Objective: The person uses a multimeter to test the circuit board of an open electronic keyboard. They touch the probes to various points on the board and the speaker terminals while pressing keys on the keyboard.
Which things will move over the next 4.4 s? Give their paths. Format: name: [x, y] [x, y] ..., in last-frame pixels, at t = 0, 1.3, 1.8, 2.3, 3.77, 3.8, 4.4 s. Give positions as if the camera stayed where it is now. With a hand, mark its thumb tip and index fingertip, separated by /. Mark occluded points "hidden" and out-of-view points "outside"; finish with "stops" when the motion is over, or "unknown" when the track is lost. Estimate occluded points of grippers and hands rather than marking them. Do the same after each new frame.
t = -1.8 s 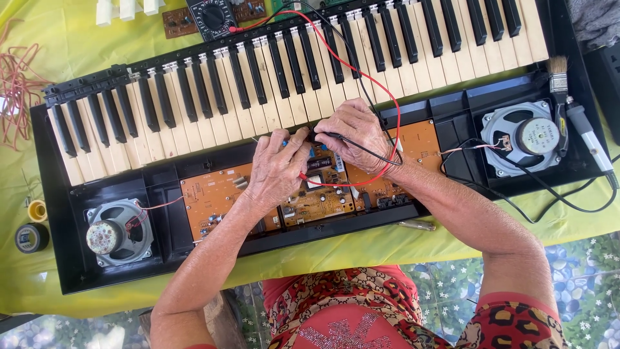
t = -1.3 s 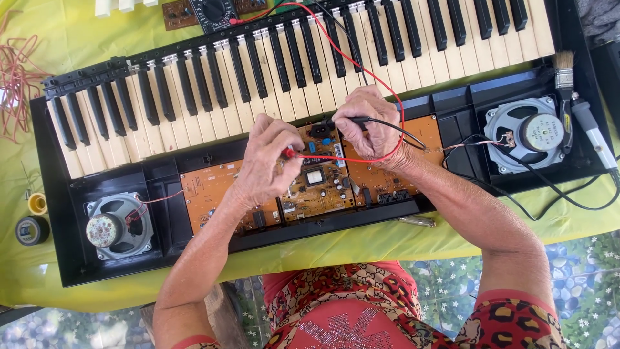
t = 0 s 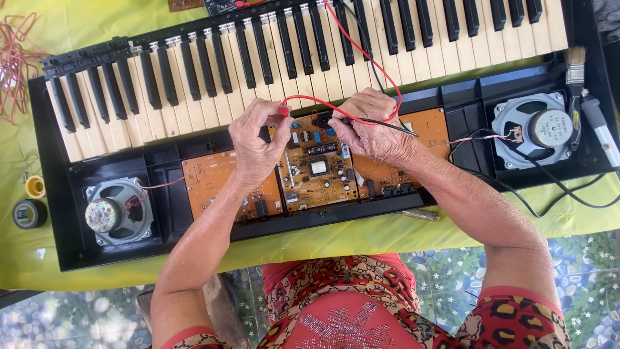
red multimeter probe: [284, 111] [295, 115] [421, 88] [508, 103] [542, 100] [543, 100] [547, 97]
black multimeter probe: [347, 120] [400, 96] [512, 121] outside [584, 143] [582, 142] [576, 146]
left hand: [291, 113]/[287, 111] [303, 113]/[296, 113] [419, 78]/[424, 71] [506, 109]/[517, 104] [554, 106]/[552, 104] stops
right hand: [330, 118]/[337, 120] [379, 108]/[383, 113] [500, 134]/[549, 139] [617, 109]/[596, 115] [575, 133]/[569, 134] [574, 133]/[567, 134] [569, 137]/[565, 138]

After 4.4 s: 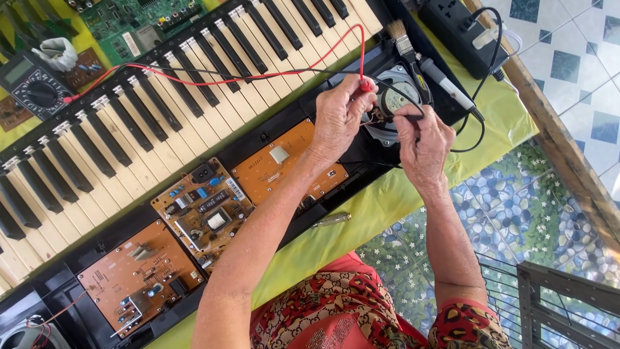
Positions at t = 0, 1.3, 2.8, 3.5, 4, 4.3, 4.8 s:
red multimeter probe: [366, 86] [312, 127] [233, 239] [220, 263] [217, 264] [217, 267] [215, 271]
black multimeter probe: [407, 118] [353, 150] [243, 242] [222, 270] [223, 266] [223, 268] [221, 271]
left hand: [377, 90]/[372, 90] [318, 132]/[310, 137] [222, 270]/[228, 275] [206, 296]/[209, 308] [207, 298]/[207, 298] [199, 306]/[203, 305] [196, 306]/[200, 300]
right hand: [398, 113]/[397, 114] [347, 148]/[348, 147] [235, 215]/[238, 212] [222, 235]/[228, 230] [222, 236]/[226, 228] [230, 232]/[229, 227] [229, 242]/[231, 234]

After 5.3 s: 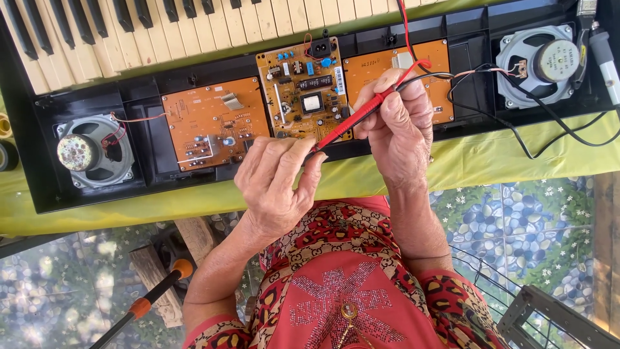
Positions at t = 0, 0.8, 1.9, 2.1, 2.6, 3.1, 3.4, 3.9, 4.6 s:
red multimeter probe: [349, 123] [339, 123] [288, 159] [289, 159] [295, 161] [289, 163] [288, 159] [205, 131] [219, 103]
black multimeter probe: [356, 124] [343, 128] [303, 155] [306, 154] [319, 151] [306, 156] [305, 151] [319, 128] [357, 81]
left hand: [321, 150]/[317, 140] [304, 170]/[287, 145] [284, 168]/[283, 146] [288, 167]/[287, 152] [294, 165]/[292, 153] [286, 160]/[283, 156] [289, 160]/[286, 157] [226, 133]/[224, 129] [231, 99]/[232, 94]
right hand: [391, 91]/[381, 91] [382, 99]/[371, 95] [291, 155]/[294, 147] [288, 157]/[290, 148] [300, 155]/[301, 150] [296, 161]/[288, 151] [275, 168]/[278, 148] [301, 131]/[303, 128] [343, 78]/[353, 75]

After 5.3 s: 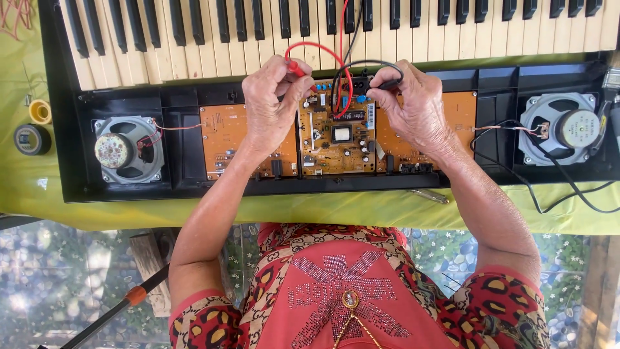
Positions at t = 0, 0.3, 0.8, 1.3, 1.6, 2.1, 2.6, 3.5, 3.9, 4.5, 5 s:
black multimeter probe: [384, 87] [394, 84] [387, 86] [382, 86] [382, 87] [383, 87] [382, 89] [385, 79] [371, 66] [377, 68] [375, 70]
right hand: [367, 87]/[377, 81] [381, 81]/[386, 81] [376, 83]/[383, 79] [376, 83]/[380, 82] [375, 84]/[379, 83] [375, 84]/[379, 83] [375, 86]/[376, 84] [367, 83]/[374, 77] [350, 72]/[363, 64] [358, 68]/[367, 65] [356, 72]/[363, 68]

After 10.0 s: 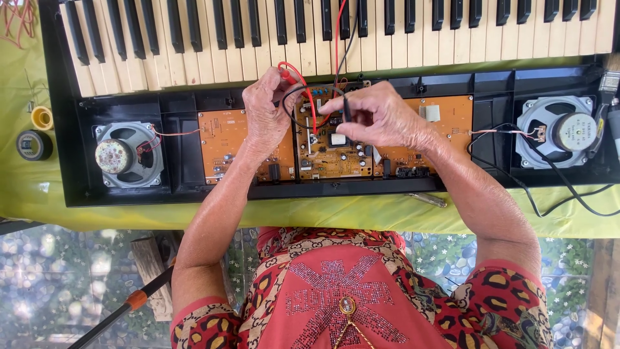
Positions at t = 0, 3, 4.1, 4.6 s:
red multimeter probe: [288, 77] [309, 57] [311, 62] [305, 57]
black multimeter probe: [348, 116] [362, 27] [369, 70] [386, 67]
left hand: [302, 81]/[295, 83] [311, 67]/[313, 68] [320, 67]/[322, 65] [317, 65]/[314, 64]
right hand: [336, 125]/[329, 115] [362, 12]/[357, 22] [355, 71]/[355, 68] [367, 70]/[374, 64]

